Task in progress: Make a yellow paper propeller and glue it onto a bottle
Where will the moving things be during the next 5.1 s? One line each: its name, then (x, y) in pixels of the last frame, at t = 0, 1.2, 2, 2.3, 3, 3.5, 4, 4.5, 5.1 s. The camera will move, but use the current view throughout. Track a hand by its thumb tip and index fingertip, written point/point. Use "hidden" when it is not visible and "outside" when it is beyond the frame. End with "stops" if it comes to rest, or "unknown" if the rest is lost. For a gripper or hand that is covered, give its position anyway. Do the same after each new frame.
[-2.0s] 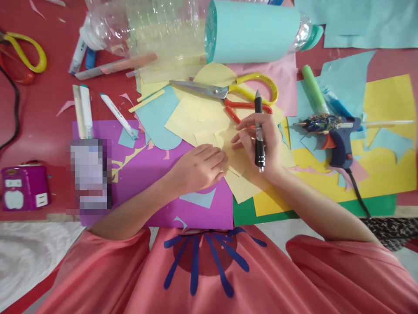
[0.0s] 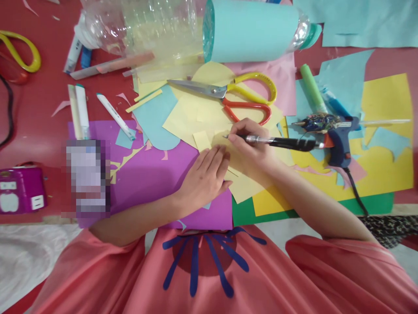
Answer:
black and silver pen: (273, 141) (260, 142) (261, 143) (260, 145) (265, 143) (275, 143) stops
right hand: (227, 138)/(230, 141) (222, 140)/(222, 142) (227, 137)/(227, 140) (224, 139)/(224, 141) (231, 137)/(232, 139) (236, 135)/(239, 141) stops

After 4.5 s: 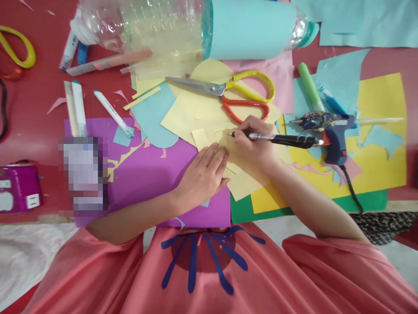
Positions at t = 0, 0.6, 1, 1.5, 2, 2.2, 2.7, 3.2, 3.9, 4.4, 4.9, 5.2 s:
black and silver pen: (275, 138) (274, 137) (280, 136) (269, 149) (264, 152) (258, 154) (255, 161) (256, 152) (233, 154) stops
small yellow paper rectangle: (200, 138) (200, 138) (200, 138) (200, 139) (199, 140) (206, 140) (211, 144) (212, 145) (211, 142) (211, 142) (211, 142) (211, 138)
left hand: (224, 176)/(227, 152) (225, 175)/(226, 153) (225, 174)/(227, 151) (215, 162)/(219, 144) (194, 147)/(194, 137) (196, 142)/(198, 131) (208, 146)/(206, 137) (209, 156)/(208, 149) (210, 152)/(208, 147) (210, 152)/(209, 147) (211, 152)/(210, 147) (211, 151)/(213, 147)
right hand: (235, 133)/(243, 139) (236, 135)/(240, 139) (237, 129)/(239, 136) (232, 130)/(227, 130) (231, 133)/(226, 129) (226, 137)/(219, 134) (218, 147)/(217, 142) (232, 137)/(230, 131) (228, 139)/(232, 137) (227, 140)/(231, 137) (228, 140)/(231, 137) (230, 140)/(231, 137)

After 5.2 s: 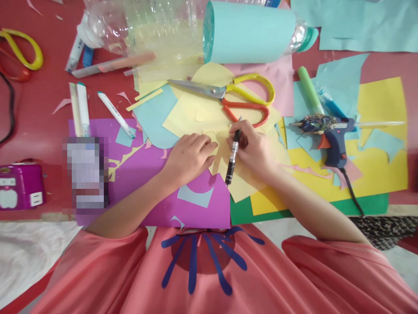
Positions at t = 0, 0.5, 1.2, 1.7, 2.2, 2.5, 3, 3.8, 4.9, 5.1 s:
black and silver pen: (233, 155) (232, 156) (267, 143) (258, 144) (258, 145) (260, 144) (257, 147) (266, 144) (269, 142) (274, 142)
left hand: (211, 153)/(213, 148) (210, 155)/(219, 146) (216, 161)/(220, 147) stops
right hand: (230, 141)/(231, 138) (230, 142)/(231, 139) (231, 130)/(231, 133) (226, 138)/(226, 142) (226, 138)/(226, 143) (229, 136)/(229, 141) (229, 137)/(229, 142) (236, 132)/(238, 139) (238, 133)/(243, 140) (241, 132)/(244, 140)

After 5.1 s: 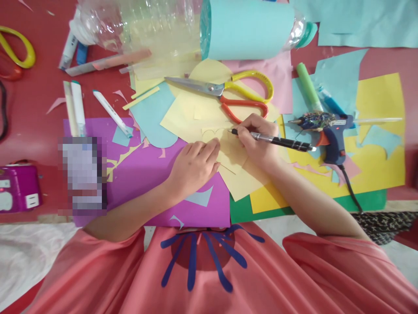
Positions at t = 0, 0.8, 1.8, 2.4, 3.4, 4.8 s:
black and silver pen: (272, 140) (278, 139) (242, 154) (233, 158) (245, 164) (222, 156)
scissors with yellow and orange handles: (223, 88) (223, 88) (223, 88) (223, 88) (223, 88) (224, 98)
small yellow paper rectangle: (223, 138) (223, 138) (222, 137) (218, 143) (219, 149) (195, 123)
left hand: (215, 161)/(219, 146) (216, 160)/(219, 146) (210, 149)/(212, 137) (212, 150)/(209, 153) (222, 157)/(212, 159) (201, 136)/(201, 145)
right hand: (239, 130)/(243, 138) (241, 129)/(243, 138) (231, 132)/(223, 132) (222, 140)/(217, 137) (219, 148)/(227, 140) (233, 115)/(227, 100)

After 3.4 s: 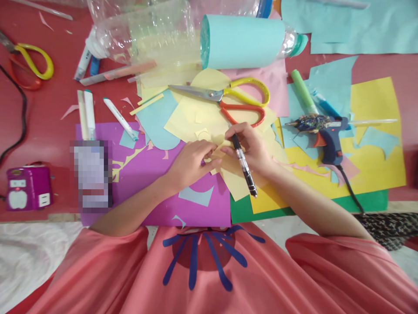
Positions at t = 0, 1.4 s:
black and silver pen: (244, 164) (222, 157)
small yellow paper rectangle: (218, 149) (198, 127)
left hand: (222, 158)/(213, 160) (202, 139)/(202, 147)
right hand: (219, 149)/(227, 141) (232, 119)/(226, 104)

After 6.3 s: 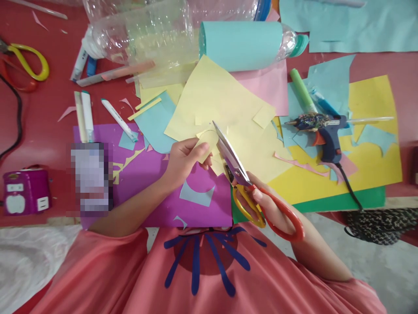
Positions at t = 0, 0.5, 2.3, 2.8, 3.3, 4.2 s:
scissors with yellow and orange handles: hidden (248, 180) hidden hidden (250, 178) (254, 172)
small yellow paper rectangle: hidden (210, 152) (210, 152) (210, 152) (210, 152) (205, 144)
small yellow paper rectangle: (208, 142) (210, 147) (199, 138) (198, 136) (174, 117) hidden
left hand: (211, 143)/(207, 159) (213, 151)/(201, 169) (199, 136)/(196, 148) (199, 130)/(188, 145) (181, 113)/(171, 134) (202, 144)/(197, 144)

